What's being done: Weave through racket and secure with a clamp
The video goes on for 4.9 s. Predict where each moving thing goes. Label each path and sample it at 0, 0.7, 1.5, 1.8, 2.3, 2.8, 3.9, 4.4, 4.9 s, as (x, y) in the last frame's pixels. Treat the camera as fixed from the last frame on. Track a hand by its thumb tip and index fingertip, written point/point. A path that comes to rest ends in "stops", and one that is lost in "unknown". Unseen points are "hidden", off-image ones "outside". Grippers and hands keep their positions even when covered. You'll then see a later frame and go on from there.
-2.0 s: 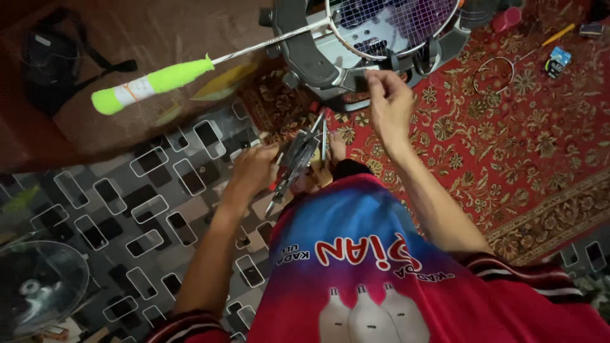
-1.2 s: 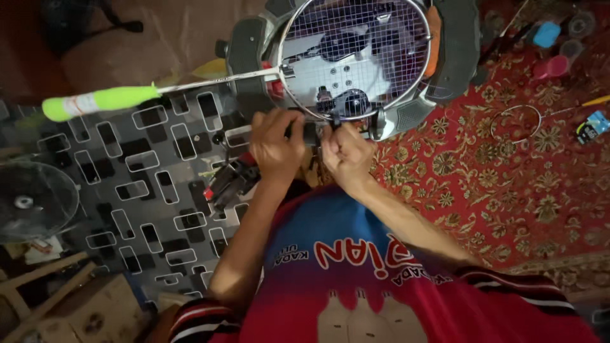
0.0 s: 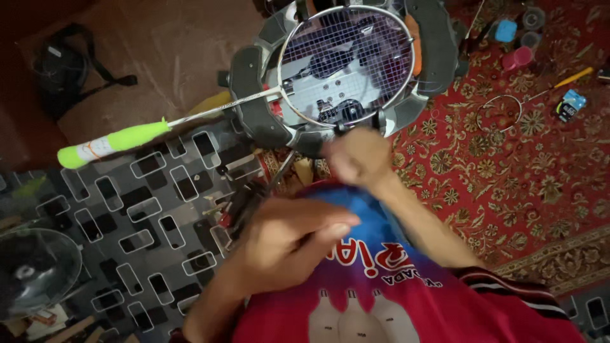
thin racket string: (343, 186) (247, 134) (308, 188) (337, 176) (336, 185) (331, 181) (327, 172) (325, 123) (329, 182)
left hand: (341, 228)/(356, 224) (89, 188)/(105, 192) (297, 152)/(296, 144) (319, 136)/(321, 139) (320, 140)/(318, 145) (316, 138)/(314, 143) (319, 123)/(312, 116) (316, 84)/(318, 90) (322, 119)/(331, 109)
right hand: (339, 148)/(324, 146) (398, 90)/(395, 97) (328, 217)/(324, 201) (363, 129)/(370, 130) (345, 151)/(355, 123) (333, 136)/(323, 123) (326, 140)/(318, 119) (328, 134)/(322, 122) (337, 132)/(337, 118)

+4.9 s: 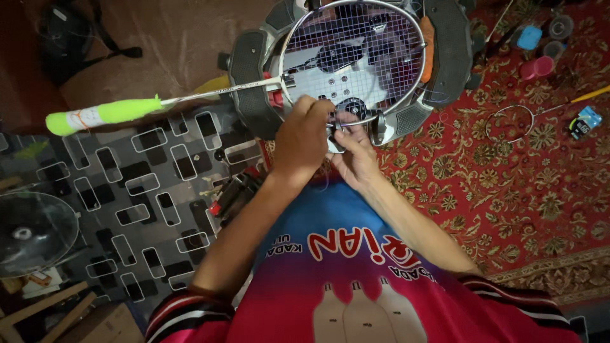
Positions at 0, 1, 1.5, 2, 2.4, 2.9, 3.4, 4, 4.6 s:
thin racket string: (322, 183) (319, 186) (323, 184) (325, 186) (326, 184) (326, 180) (323, 169) (339, 114) (336, 118)
left hand: (321, 118)/(331, 109) (331, 118)/(327, 116) (329, 117)/(327, 114) (330, 118)/(329, 117) (331, 129)/(334, 115) (319, 129)/(310, 106) (331, 127)/(322, 135) (331, 115)/(329, 108) (324, 114)/(335, 111)
right hand: (337, 132)/(338, 116) (335, 132)/(333, 116) (335, 133)/(333, 116) (337, 131)/(332, 117) (338, 129)/(333, 112) (337, 132)/(334, 114) (349, 125)/(338, 117) (420, 144)/(414, 154) (406, 120)/(365, 105)

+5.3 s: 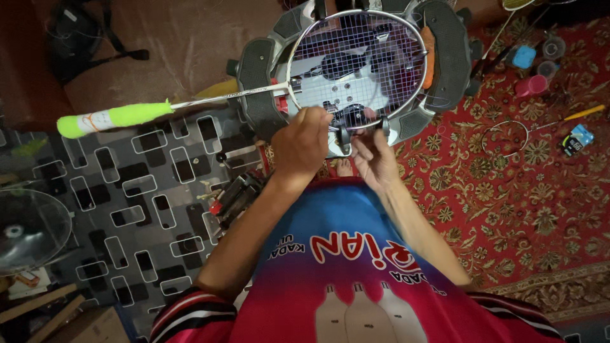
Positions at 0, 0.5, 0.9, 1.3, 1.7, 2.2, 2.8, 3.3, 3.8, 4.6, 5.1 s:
thin racket string: (334, 120) (333, 121) (332, 121) (334, 120) (337, 120) (341, 122) (349, 123) (351, 121) stops
left hand: (332, 118)/(324, 119) (330, 120)/(321, 124) (329, 120)/(321, 127) (330, 118)/(321, 127) (333, 118)/(324, 126) (338, 121)/(328, 128) (336, 122)/(349, 123) (336, 125)/(350, 118) (333, 125)/(352, 120) (342, 122)/(350, 124) (340, 126)/(349, 125)
right hand: (381, 127)/(363, 124) (399, 122)/(350, 111) (396, 123)/(349, 111) (398, 123)/(350, 110) (399, 123)/(351, 110) (403, 123)/(352, 109) (401, 124)/(353, 111) (397, 121)/(352, 111) stops

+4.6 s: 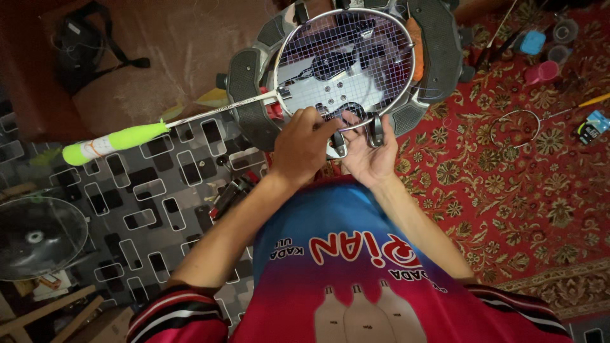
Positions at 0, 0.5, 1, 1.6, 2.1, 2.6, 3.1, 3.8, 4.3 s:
thin racket string: (343, 124) (343, 121) (349, 120) (360, 115) (368, 111) (373, 110) (359, 179) (379, 106) (383, 103)
left hand: (328, 126)/(336, 127) (328, 128)/(338, 127) (328, 131)/(346, 124) (340, 121)/(359, 119) (355, 119)/(363, 120) (371, 111)/(367, 111) (387, 63)/(395, 71) (380, 113)/(381, 103) (375, 119)/(383, 106)
right hand: (388, 120)/(344, 114) (385, 119)/(344, 114) (384, 119)/(349, 113) (385, 115)/(361, 110) (387, 114)/(367, 107) (388, 114)/(375, 118) (390, 112)/(380, 108) (387, 109)/(377, 101) (388, 106)/(379, 105)

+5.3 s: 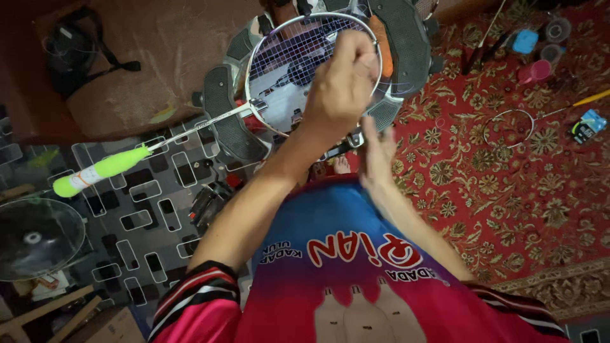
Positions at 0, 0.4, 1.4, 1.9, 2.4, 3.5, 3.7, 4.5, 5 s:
badminton racket with neon green grip: (293, 84) (293, 84) (293, 84) (293, 84) (289, 87) (289, 90) (289, 90) (311, 66) (315, 78)
grey stringing machine turntable: (315, 81) (315, 81) (315, 81) (315, 81) (312, 86) (310, 88) (310, 88) (327, 84) (329, 101)
thin racket string: (374, 86) (321, 183) (325, 192) (366, 107) (357, 116) (390, 140) (379, 152) (330, 189) (272, 204)
left hand: (365, 55)/(371, 66) (353, 85)/(364, 87) (359, 95)/(365, 103) (357, 94)/(366, 89) (360, 101)/(359, 109) (391, 198)/(401, 180) (269, 139)/(261, 123) (241, 86)/(243, 94) (264, 183)/(279, 185)
right hand: (366, 120)/(390, 126) (384, 115)/(389, 107) (366, 107)/(377, 96) (363, 112)/(374, 101) (359, 117)/(369, 107) (407, 129)/(399, 126) (391, 153)/(378, 152) (341, 192)/(332, 191) (263, 231)/(272, 227)

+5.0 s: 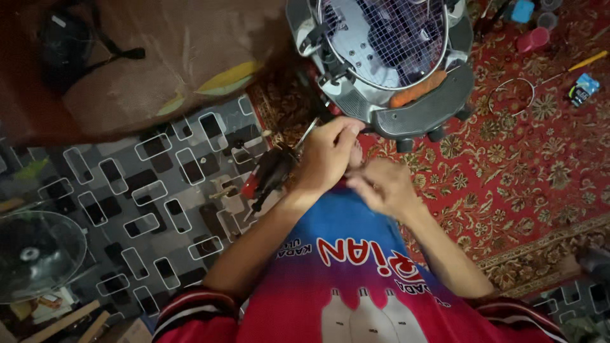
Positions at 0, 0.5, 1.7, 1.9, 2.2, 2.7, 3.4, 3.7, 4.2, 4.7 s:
thin racket string: (356, 152) (317, 162) (317, 110) (317, 108) (318, 106) (326, 93) (328, 70) (329, 57) (348, 60) (343, 30)
left hand: (354, 127)/(366, 130) (284, 233)/(299, 226) (318, 80)/(324, 81) (318, 78)/(323, 79) (320, 73)/(327, 73) (325, 72)/(328, 74) (327, 71)/(318, 67) (329, 50)/(323, 35) (343, 53)/(343, 60) outside/(340, 0)
right hand: (349, 182)/(350, 181) (317, 119)/(313, 114) (309, 143)/(308, 133) (310, 142)/(307, 134) (309, 143)/(307, 134) (315, 146)/(309, 135) (386, 20)/(372, 31) (356, 26)/(360, 52) (366, 40)/(348, 64) (371, 5)/(362, 35)

